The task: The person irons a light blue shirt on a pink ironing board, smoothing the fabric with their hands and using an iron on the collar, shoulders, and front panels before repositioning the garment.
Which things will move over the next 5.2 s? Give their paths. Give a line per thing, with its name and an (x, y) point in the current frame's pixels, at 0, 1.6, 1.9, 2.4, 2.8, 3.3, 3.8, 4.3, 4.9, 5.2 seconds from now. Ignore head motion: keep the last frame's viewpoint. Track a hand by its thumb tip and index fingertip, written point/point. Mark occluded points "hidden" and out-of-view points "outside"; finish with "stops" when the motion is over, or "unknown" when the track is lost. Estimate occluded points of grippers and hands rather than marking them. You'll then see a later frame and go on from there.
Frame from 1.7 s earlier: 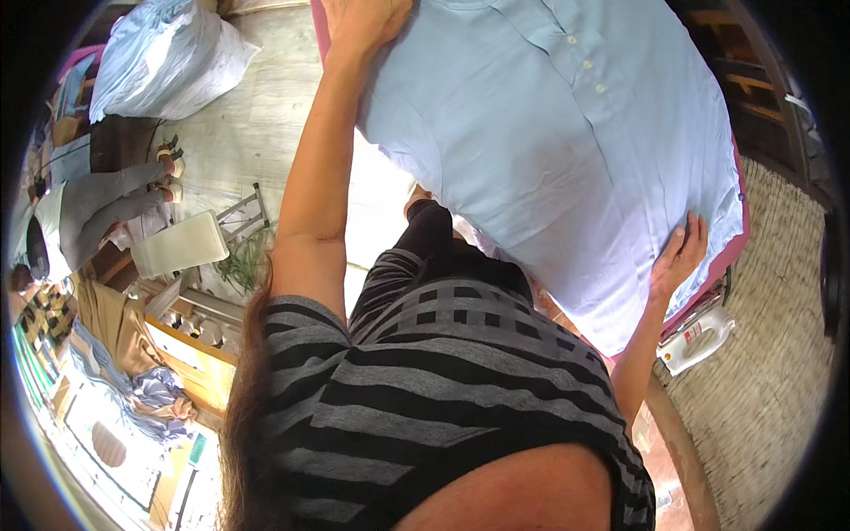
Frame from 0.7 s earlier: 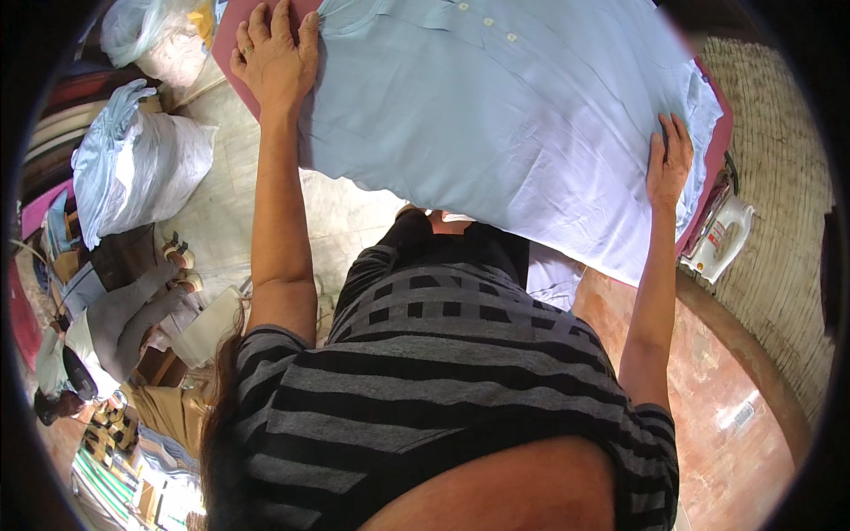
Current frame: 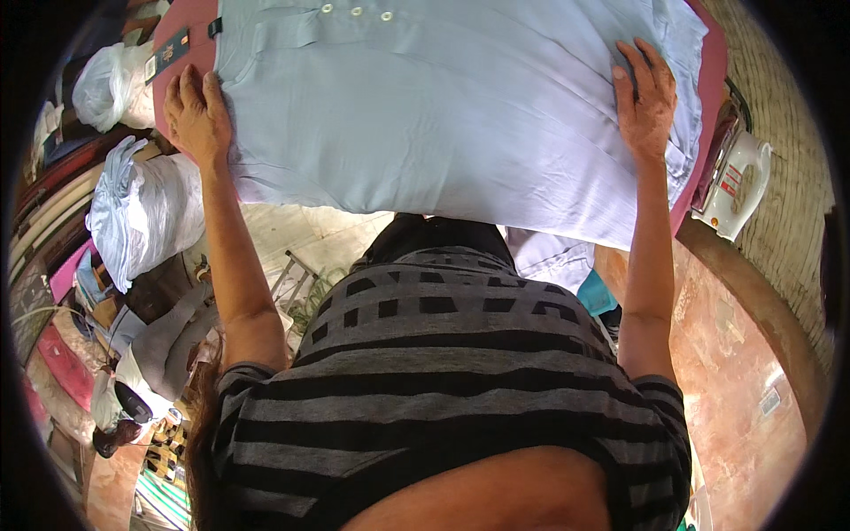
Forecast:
light blue buttoned shirt: (445, 100) (438, 72) (428, 71) (469, 92) (461, 58) (502, 54) (529, 57) (497, 58) (616, 102) (616, 102)
white electric iron: (732, 183) (732, 183) (732, 183) (732, 183) (732, 183) (732, 183) (732, 183) (732, 183) (713, 133) (717, 150)
left hand: (212, 77)/(190, 66) (185, 67)/(166, 58) (184, 63)/(169, 53) (211, 72)/(187, 66) (220, 74)/(197, 66) (332, 38)/(304, 3) (389, 43)/outside (591, 133)/(600, 80) (532, 86)/(537, 36) (566, 93)/(587, 53)
right hand: (617, 67)/(621, 44) (592, 58)/(604, 42) (595, 56)/(604, 39) (601, 59)/(611, 38) (606, 69)/(617, 47) (687, 41)/(707, 44) (704, 28)/(716, 29) (693, 176)/(703, 166) (711, 136)/(713, 140) (719, 148)/(738, 151)

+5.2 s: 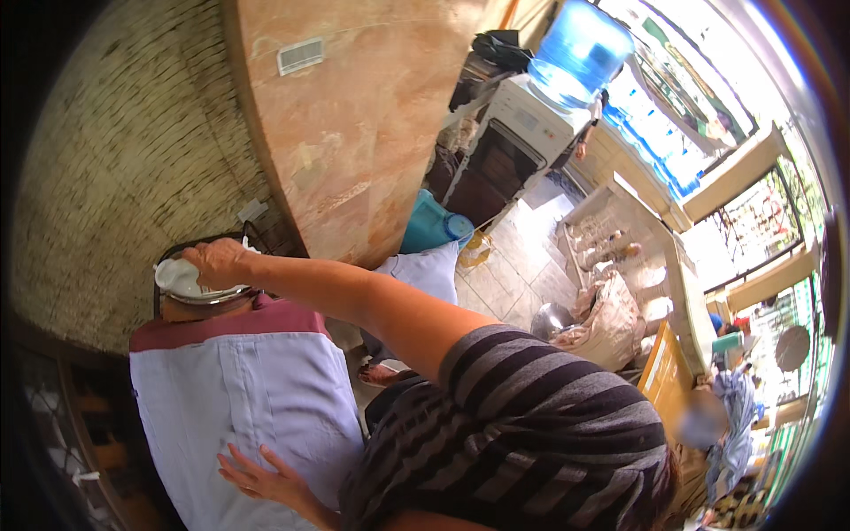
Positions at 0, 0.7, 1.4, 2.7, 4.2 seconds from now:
white electric iron: (203, 279) (198, 276) (210, 252) (212, 249) outside
left hand: (260, 450)/(228, 449) (258, 436)/(228, 435) (260, 426)/(227, 427) outside outside
right hand: (200, 286)/(187, 259) (200, 286)/(187, 259) (219, 277)/(202, 259) (177, 238)/(194, 239) outside

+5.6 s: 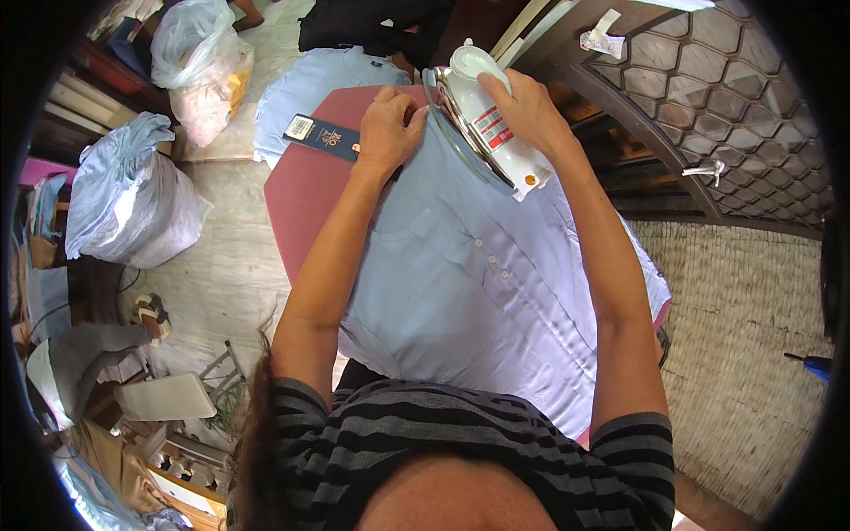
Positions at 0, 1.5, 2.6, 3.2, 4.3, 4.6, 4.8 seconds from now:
white electric iron: (489, 122) (489, 129) (495, 153) (489, 175) (507, 195) stops
left hand: (422, 110)/(415, 109) (481, 273)/(484, 233) (347, 211)/(334, 213) (343, 207)/(333, 209) (436, 193)/(436, 182) stops
right hand: (485, 81)/(502, 97) (477, 89)/(485, 93) (483, 113)/(494, 114) (481, 137)/(491, 137) (504, 157)/(517, 159) (509, 164)/(522, 172) (507, 169)/(518, 171)

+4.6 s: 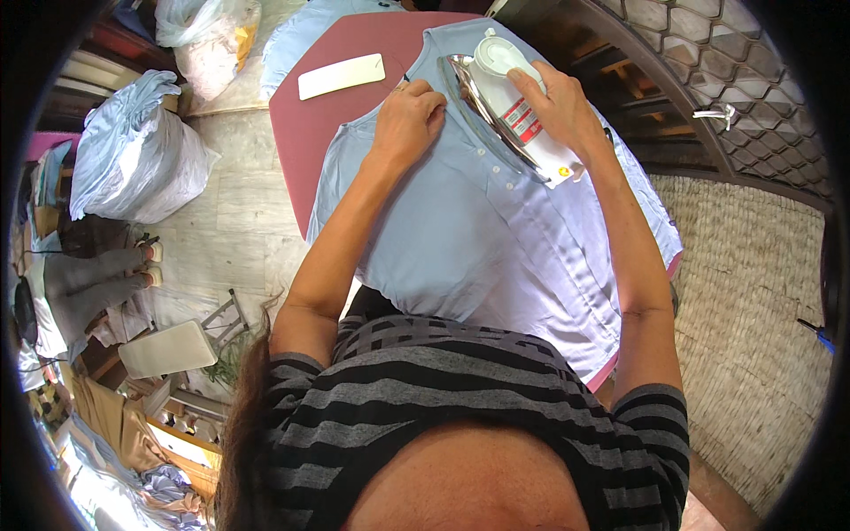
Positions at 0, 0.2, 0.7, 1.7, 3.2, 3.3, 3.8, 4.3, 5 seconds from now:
light blue buttoned shirt: (491, 206) (490, 209) (489, 210) (487, 208) (467, 233) (469, 236) (473, 241) (468, 231) (499, 220)
white electric iron: (513, 110) (511, 110) (519, 108) (495, 110) (370, 140) (370, 145) (368, 210) (382, 234) (373, 231)
left hand: (440, 111)/(443, 102) (436, 110)/(438, 102) (415, 132)/(405, 123) (379, 115)/(381, 102) (323, 204)/(306, 204) (321, 202)/(307, 205) (326, 223)/(314, 222) (329, 229)/(319, 229) (294, 201)/(298, 199)
right hand: (511, 75)/(526, 89) (509, 78)/(522, 87) (523, 85)/(529, 85) (518, 97)/(524, 90) (345, 121)/(371, 107) (337, 125)/(368, 111) (354, 190)/(385, 184) (373, 216)/(398, 207) (373, 235)/(395, 224)

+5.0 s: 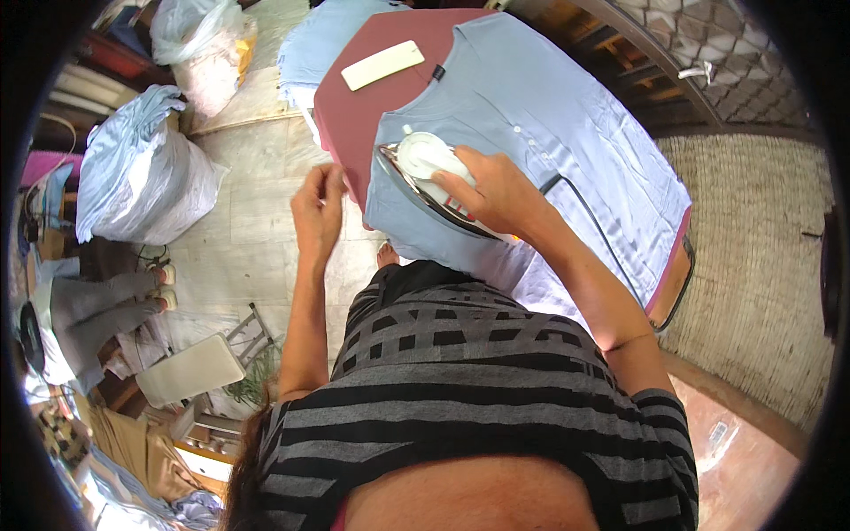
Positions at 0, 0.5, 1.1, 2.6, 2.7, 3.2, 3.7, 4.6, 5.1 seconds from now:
light blue buttoned shirt: (531, 173) (531, 173) (542, 186) (528, 164) (532, 166) (538, 178) (529, 170) (534, 178) (523, 178)
white electric iron: (438, 183) (489, 218) (600, 261) (536, 197) (541, 196) (551, 190) (556, 205) (611, 227) (574, 139)
left hand: (345, 172)/(346, 173) (398, 131)/(388, 125) (464, 113)/(441, 110) (462, 110)/(443, 107) (463, 110)/(445, 108) (459, 106)/(437, 105) (465, 105)/(446, 100) (479, 82)/(466, 79) (472, 80)/(464, 74)
right hand: (443, 183)/(455, 178) (498, 220)/(503, 205) (615, 257)/(614, 259) (549, 203)/(556, 217) (550, 199)/(554, 212) (552, 203)/(561, 203) (565, 215)/(571, 221) (621, 238)/(628, 223) (587, 147)/(596, 138)

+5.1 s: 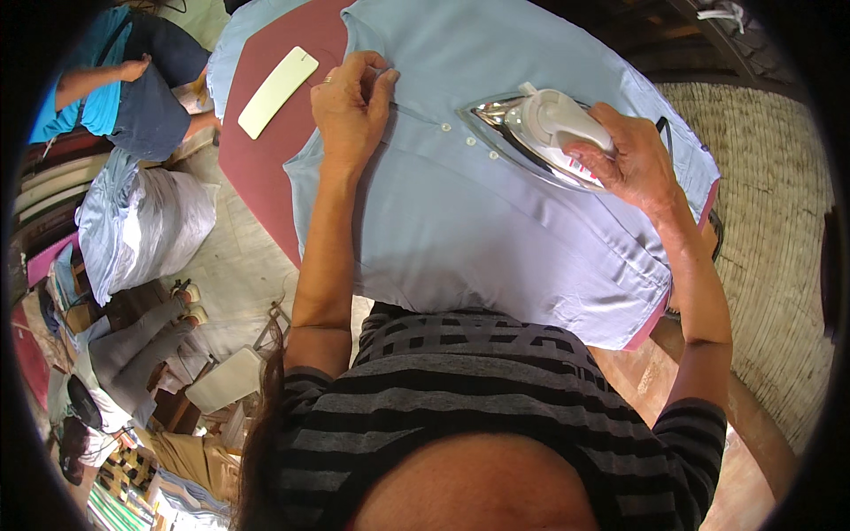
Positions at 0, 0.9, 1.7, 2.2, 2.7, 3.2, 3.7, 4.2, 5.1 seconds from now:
light blue buttoned shirt: (498, 173) (499, 169) (492, 160) (492, 160) (492, 160) (492, 160) (474, 193) (476, 178) (476, 178)
white electric iron: (547, 135) (533, 115) (429, 58) (397, 86) (387, 95) (316, 144) (316, 184) (310, 239) (515, 58)
left hand: (395, 76)/(381, 72) (397, 82)/(384, 69) (542, 235)/(539, 174) (545, 237)/(551, 184) (548, 237)/(553, 184) (547, 237)/(554, 185) (319, 242)/(304, 239) (324, 251)/(314, 246) (450, 174)/(448, 126)
right hand: (565, 150)/(581, 128) (544, 110)/(564, 101) (430, 39)/(454, 16) (384, 77)/(398, 46) (384, 93)/(399, 62) (287, 155)/(311, 110) (273, 180)/(303, 144) (293, 245)/(314, 216) (516, 20)/(528, 37)

